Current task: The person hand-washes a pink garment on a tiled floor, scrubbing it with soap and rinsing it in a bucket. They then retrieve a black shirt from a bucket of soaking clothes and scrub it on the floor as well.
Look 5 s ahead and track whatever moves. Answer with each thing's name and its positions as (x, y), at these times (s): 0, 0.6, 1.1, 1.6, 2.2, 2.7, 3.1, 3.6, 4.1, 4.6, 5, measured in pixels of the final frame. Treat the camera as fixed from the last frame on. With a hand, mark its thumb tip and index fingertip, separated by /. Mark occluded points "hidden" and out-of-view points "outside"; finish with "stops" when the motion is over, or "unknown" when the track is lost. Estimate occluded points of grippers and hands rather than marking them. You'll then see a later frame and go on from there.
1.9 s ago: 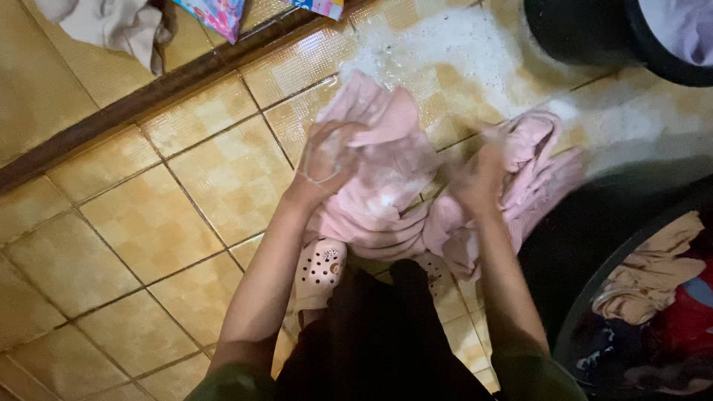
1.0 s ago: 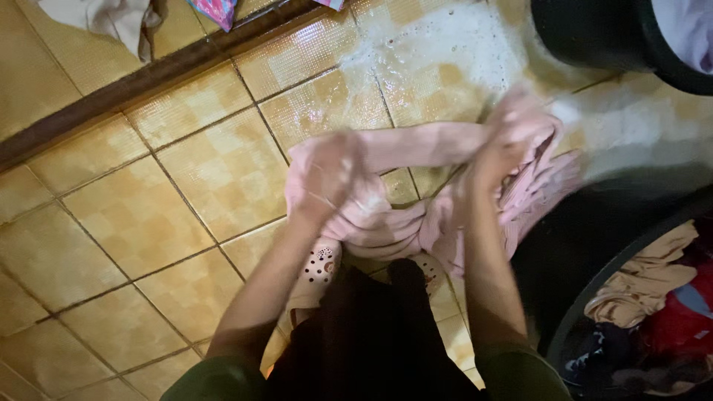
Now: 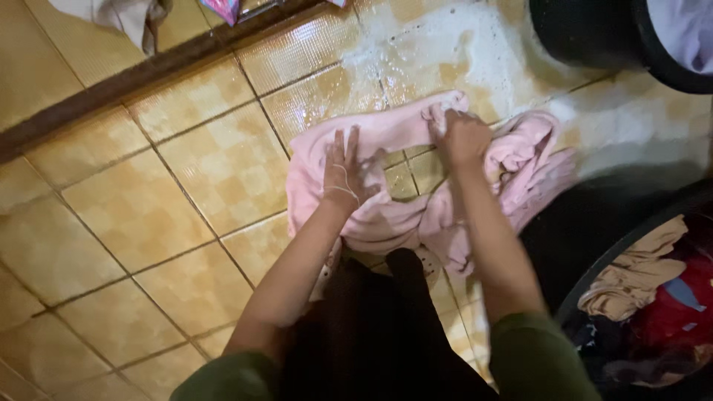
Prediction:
pink garment: (429, 195) (427, 189) (426, 145) (427, 163) (426, 172) (426, 178) (423, 180) (406, 195) (418, 188) (423, 173) (418, 192)
left hand: (381, 189)/(383, 150) (379, 170)/(369, 152) (357, 165)/(367, 140) (397, 172)/(389, 146) (394, 192)/(369, 129) (393, 199)/(370, 131) (393, 200)/(369, 133) (394, 195)/(369, 126) (394, 199)/(371, 124) (380, 199)/(340, 149) (427, 180)/(423, 128)
right hand: (429, 123)/(444, 130) (467, 106)/(481, 104) (636, 47)/(603, 26) (561, 95)/(559, 87) (472, 116)/(485, 121) (469, 126)/(479, 129) (482, 106)/(494, 115) (381, 148)/(391, 139) (429, 154)/(430, 147) (531, 123)/(530, 124) (426, 168)/(434, 158)

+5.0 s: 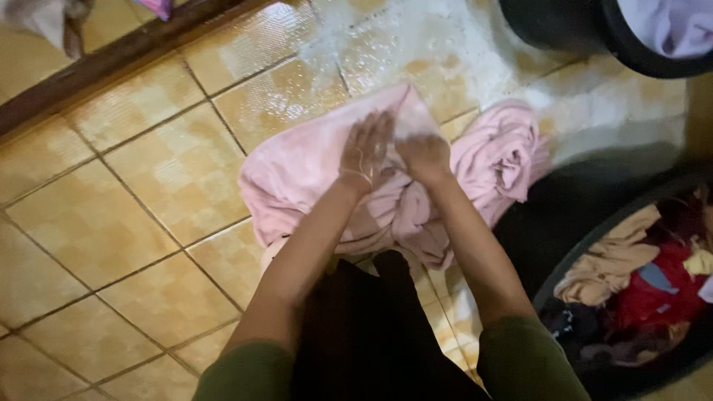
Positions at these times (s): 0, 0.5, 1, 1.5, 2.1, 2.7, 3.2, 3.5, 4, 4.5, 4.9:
pink garment: (388, 184) (387, 176) (385, 178) (383, 179) (386, 175) (383, 170) (383, 174) (390, 162) (385, 168) (383, 164) (379, 163)
left hand: (396, 171)/(389, 117) (397, 171)/(387, 100) (395, 168)/(386, 100) (384, 164)/(383, 100) (395, 179)/(382, 106) (395, 172)/(377, 94) (390, 172)/(375, 92) (389, 168)/(374, 91) (385, 148)/(374, 88) (385, 144)/(372, 73) (390, 152)/(367, 75)
right hand: (395, 158)/(402, 147) (394, 144)/(401, 136) (397, 152)/(401, 147) (399, 135)/(403, 132) (387, 118)/(397, 114) (395, 80)/(406, 84) (396, 110)/(396, 106) (412, 45)/(423, 40) (385, 116)/(391, 110) (399, 77)/(405, 78) (385, 96)/(389, 79)

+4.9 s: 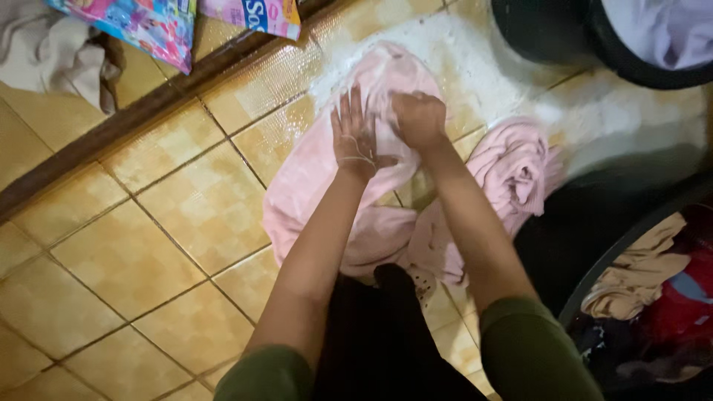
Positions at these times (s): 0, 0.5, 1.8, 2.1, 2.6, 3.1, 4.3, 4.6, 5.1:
pink garment: (390, 173) (392, 175) (381, 210) (408, 204) (344, 116) (349, 105) (374, 126) (369, 130) (367, 142)
left hand: (400, 162)/(370, 90) (400, 166)/(370, 90) (250, 154)/(229, 155) outside (240, 189)/(234, 171) (260, 158)/(250, 131) (340, 129)/(346, 101) (360, 167)/(346, 122) (357, 197)/(340, 123)
right hand: (390, 108)/(393, 92) (397, 123)/(398, 100) (505, 208)/(502, 203) (703, 260)/outside (423, 210)/(438, 187) (404, 184)/(426, 174) (422, 140)/(438, 116) (377, 119)/(379, 114) (425, 103)/(429, 99)

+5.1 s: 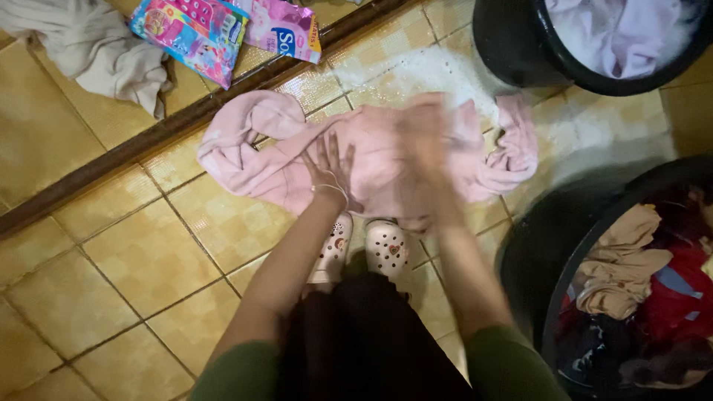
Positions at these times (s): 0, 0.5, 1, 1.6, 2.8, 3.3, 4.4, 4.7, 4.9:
pink garment: (373, 162) (381, 160) (385, 160) (388, 155) (380, 149) (376, 154) stops
left hand: (365, 210)/(349, 144) (362, 181)/(352, 144) (363, 175)/(356, 145) (375, 130)/(364, 118) (323, 165)/(323, 158) (324, 174)/(321, 176) (320, 174)/(317, 165) (321, 175)/(317, 173) (320, 177)/(310, 171)
right hand: (425, 127)/(429, 123) (449, 129)/(458, 117) (428, 134)/(437, 125) (463, 132)/(478, 127) (422, 100)/(427, 103) (402, 83)/(408, 88) (335, 152)/(346, 156) (397, 111)/(403, 115) (453, 94)/(462, 98)

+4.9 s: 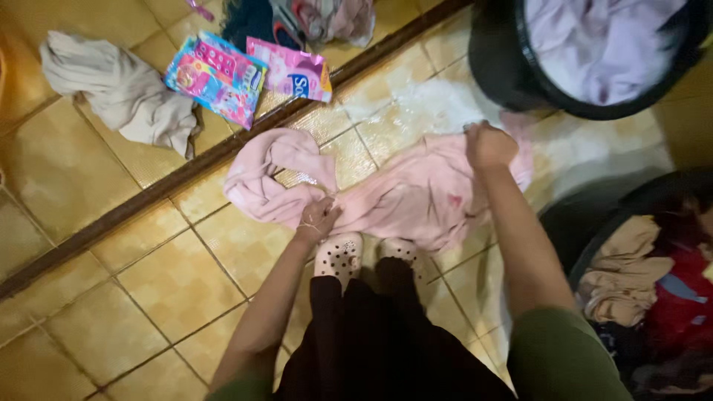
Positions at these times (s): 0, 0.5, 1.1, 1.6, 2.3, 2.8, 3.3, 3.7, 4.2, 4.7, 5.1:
pink garment: (392, 192) (407, 196) (623, 64) (607, 99) (392, 167) (383, 142) (364, 138) (355, 136) (346, 139) stops
left hand: (343, 212)/(333, 206) (261, 148)/(263, 136) unknown
right hand: (464, 133)/(472, 136) (567, 165)/(583, 163) outside outside (514, 120)/(526, 99) (500, 161)/(525, 164) (440, 166)/(448, 158) (373, 140)/(364, 114) (378, 139)/(374, 126) (380, 137)/(377, 121) (388, 134)/(384, 116)

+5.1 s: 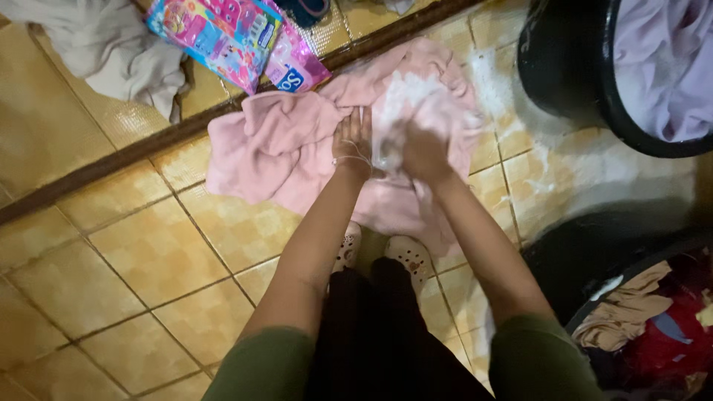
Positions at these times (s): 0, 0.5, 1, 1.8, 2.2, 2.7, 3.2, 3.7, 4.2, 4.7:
pink garment: (351, 143) (351, 143) (347, 138) (351, 148) (349, 148) (349, 148) (349, 147) (374, 159) (384, 158) (367, 161)
left hand: (386, 176)/(364, 104) (384, 175)/(365, 103) (381, 177)/(360, 104) (398, 176)/(398, 131) (398, 180)/(397, 128) (395, 181)/(400, 122) (398, 184)/(396, 119) (398, 187)/(399, 124) (401, 186)/(400, 127) (399, 197)/(411, 140)
right hand: (398, 145)/(397, 123) (396, 142)/(399, 126) (405, 114)/(413, 93) (406, 150)/(412, 132) (404, 167)/(407, 149) (400, 176)/(403, 151) (420, 119)/(436, 100) (519, 197)/(546, 195) (685, 271)/(680, 251) (408, 177)/(411, 162)

